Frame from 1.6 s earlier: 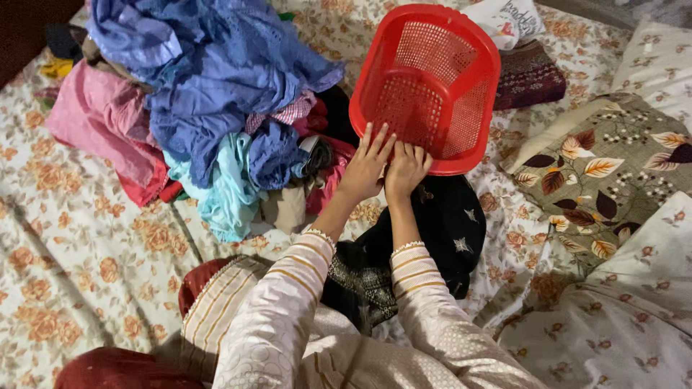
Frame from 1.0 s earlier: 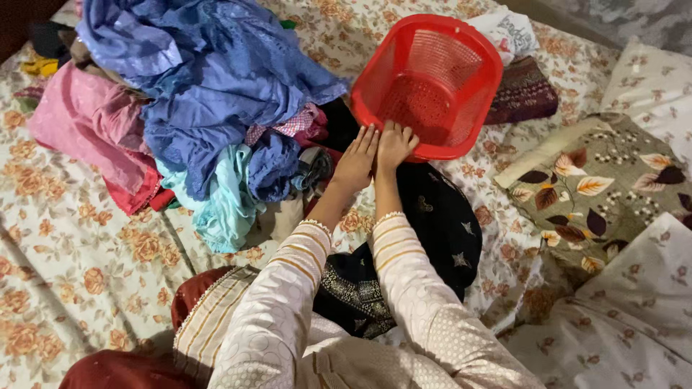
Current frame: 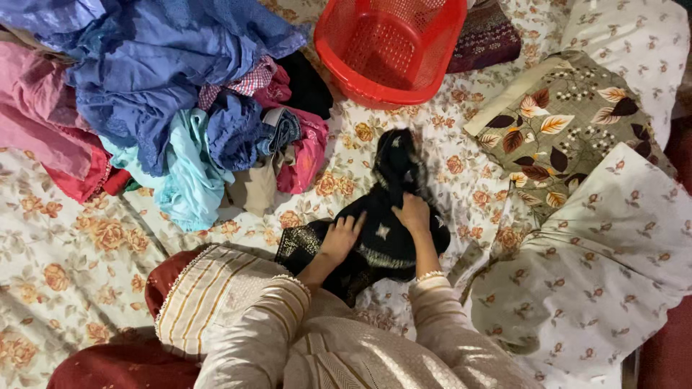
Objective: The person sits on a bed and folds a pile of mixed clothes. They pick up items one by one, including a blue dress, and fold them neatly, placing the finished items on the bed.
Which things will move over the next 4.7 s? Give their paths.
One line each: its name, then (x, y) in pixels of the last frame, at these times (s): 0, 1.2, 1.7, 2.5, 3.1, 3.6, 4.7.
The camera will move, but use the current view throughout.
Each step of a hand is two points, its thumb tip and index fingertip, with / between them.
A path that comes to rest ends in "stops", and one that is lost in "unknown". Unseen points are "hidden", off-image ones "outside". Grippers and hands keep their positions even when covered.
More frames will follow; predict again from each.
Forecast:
black embroidered garment: (381, 225) (437, 29) (399, 55) (306, 32) (290, 28) stops
blue dress with satin trim: (162, 54) (162, 54) (162, 54) (162, 54) (162, 54) (170, 69) (191, 42)
left hand: (349, 234)/(361, 214) (277, 250)/(264, 226) (259, 237)/(246, 217) (212, 237)/(191, 222) (189, 240)/(164, 227) (142, 280)/(107, 271) (215, 237)/(188, 217)
right hand: (393, 208)/(405, 197) (421, 27)/(463, 8) (390, 73)/(406, 36) (296, 44)/(305, 22) (259, 49)/(259, 24) (212, 201)/(191, 178) (251, 180)/(238, 143)

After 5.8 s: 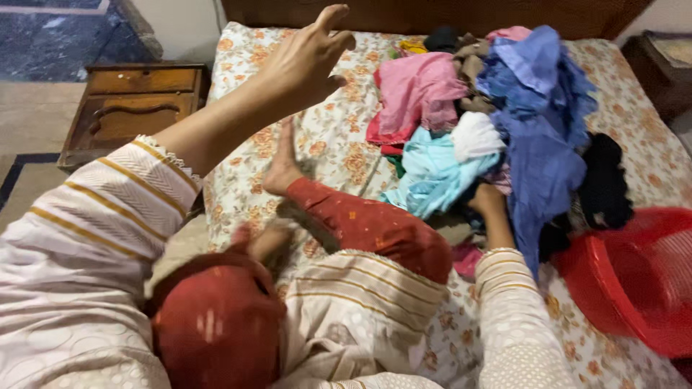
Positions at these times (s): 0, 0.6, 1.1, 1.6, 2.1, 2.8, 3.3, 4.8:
blue dress with satin trim: (538, 124) (538, 124) (538, 124) (538, 124) (529, 123) (347, 107) (318, 164) outside
left hand: (344, 84)/(349, 44) (305, 78)/(304, 52) (325, 81)/(329, 49) (353, 102)/(355, 89) (365, 118)/(366, 116) (267, 91)/(275, 92) (288, 154)/(273, 157) outside
right hand: (464, 203)/(477, 192) (475, 175)/(483, 171) (456, 180)/(464, 178) (432, 200)/(438, 199) (525, 62)/(542, 61) (212, 98)/(216, 93) (339, 142)/(326, 156) unknown

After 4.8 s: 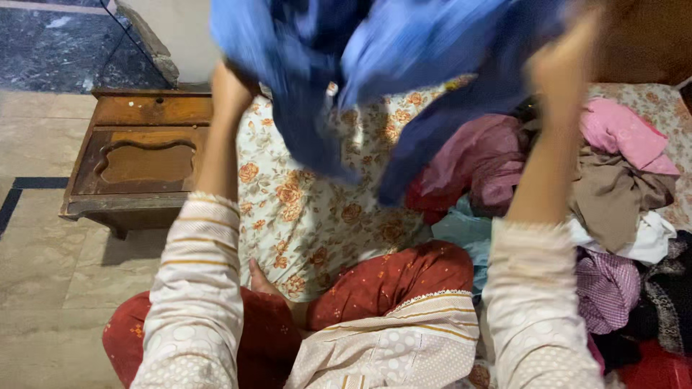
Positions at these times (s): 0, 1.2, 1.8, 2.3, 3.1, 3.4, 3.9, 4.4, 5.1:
blue dress with satin trim: (373, 54) (314, 177) (316, 177) (317, 183) (311, 181) (312, 185) (312, 182) (332, 185) (332, 178)
left hand: (253, 63)/(255, 63) (328, 232)/(315, 229) (326, 204)/(324, 207) (320, 199)/(321, 208) (311, 211)/(309, 198) (301, 210)/(297, 204) (282, 203)/(281, 195) (276, 197)/(278, 197) (245, 168)/(246, 156)

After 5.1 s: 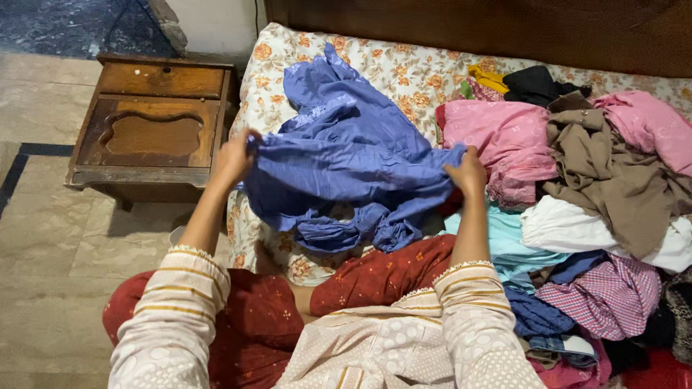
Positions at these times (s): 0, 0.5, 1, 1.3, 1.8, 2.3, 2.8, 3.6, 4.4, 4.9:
blue dress with satin trim: (346, 162) (347, 163) (349, 160) (349, 154) (368, 69) (337, 102) (333, 155) (330, 157) (335, 153) (344, 155)
left hand: (257, 148)/(258, 136) (274, 164)/(275, 157) (245, 135)/(244, 136) (267, 136)/(281, 140) outside (263, 148)/(273, 152) (303, 235)/(306, 221) (276, 212)/(257, 198) (243, 182)/(233, 187) (236, 160)/(245, 163)
right hand: (443, 166)/(469, 149) (386, 197)/(393, 154) (459, 168)/(457, 154) (440, 150)/(420, 164) (459, 65)/(464, 33) (459, 175)/(453, 174) (413, 201)/(416, 191) (390, 194)/(389, 184) (433, 180)/(443, 170) (464, 159)/(458, 165)

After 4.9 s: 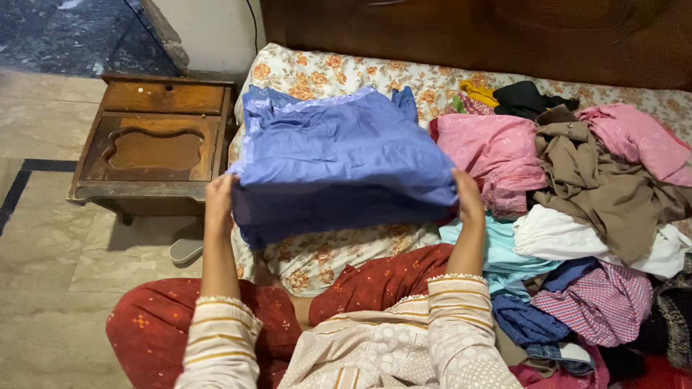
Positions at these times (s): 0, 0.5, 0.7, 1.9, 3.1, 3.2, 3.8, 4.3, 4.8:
blue dress with satin trim: (337, 164) (339, 163) (344, 161) (347, 199) (347, 189) (355, 186) (357, 77) (361, 94) (339, 159)
left hand: (231, 171)/(240, 174) (235, 180)/(228, 180) (208, 160)/(220, 149) (244, 183)/(247, 172) (232, 168)/(230, 160) (265, 163)/(267, 154) (291, 18)/outside (224, 116)/(229, 121) (242, 212)/(244, 204)
right hand: (454, 166)/(449, 172) (453, 170)/(459, 167) (493, 173)/(503, 160) (469, 189)/(479, 172) (474, 176)/(467, 182) (447, 170)/(433, 175) (491, 57)/(496, 34) (517, 145)/(506, 133) (452, 214)/(444, 201)

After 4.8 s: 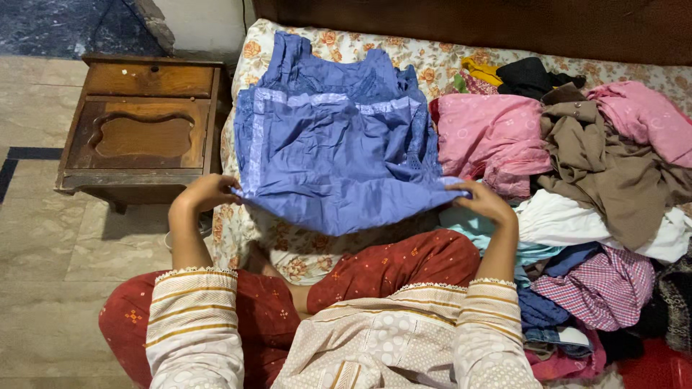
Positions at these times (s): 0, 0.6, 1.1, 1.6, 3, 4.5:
blue dress with satin trim: (337, 146) (337, 146) (342, 158) (318, 154) (317, 152) (322, 147)
left hand: (238, 202)/(240, 193) (228, 246)/(239, 241) (267, 219)/(254, 219) (350, 181)/(334, 175) (356, 177)/(347, 162) (309, 92)/(305, 83)
right hand: (454, 202)/(446, 189) (458, 217)/(461, 218) (447, 219)/(451, 214) (333, 238)/(325, 231) (395, 120)/(404, 105) (342, 166)/(343, 150)

